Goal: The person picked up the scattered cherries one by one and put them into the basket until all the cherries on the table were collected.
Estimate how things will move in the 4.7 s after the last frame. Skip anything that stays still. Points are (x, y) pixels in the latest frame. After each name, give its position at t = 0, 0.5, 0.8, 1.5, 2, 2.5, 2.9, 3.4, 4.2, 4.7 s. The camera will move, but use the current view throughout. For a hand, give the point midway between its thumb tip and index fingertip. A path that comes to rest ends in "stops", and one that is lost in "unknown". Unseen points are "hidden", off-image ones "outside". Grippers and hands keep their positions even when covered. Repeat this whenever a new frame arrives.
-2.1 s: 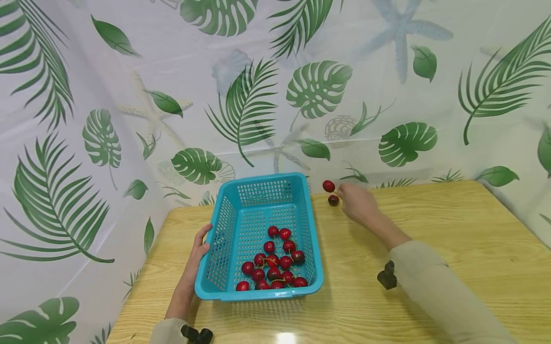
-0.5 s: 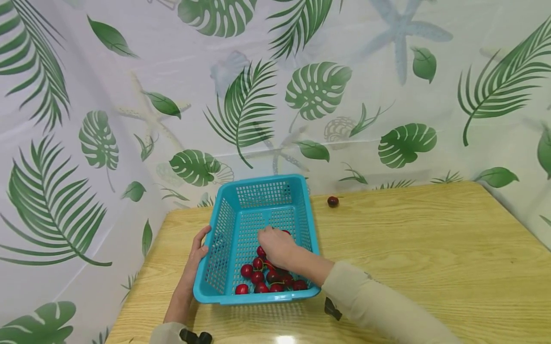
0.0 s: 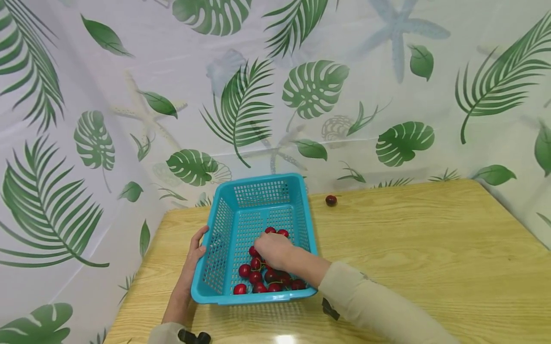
right hand: (275, 248) (277, 248) (277, 248) (270, 239) (273, 220) (311, 190) (342, 196) (348, 204) (346, 200) (348, 198)

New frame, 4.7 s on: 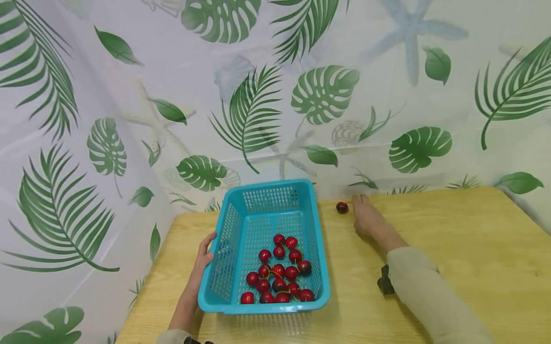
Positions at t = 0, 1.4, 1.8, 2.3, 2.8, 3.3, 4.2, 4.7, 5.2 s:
dark red cherry: (342, 207) (345, 221) (347, 226) (330, 217) (298, 217) (279, 239) (264, 256) (254, 261) (252, 264)
right hand: (359, 204) (362, 218) (365, 221) (349, 207) (319, 202) (297, 219) (291, 250) (281, 255) (281, 254)

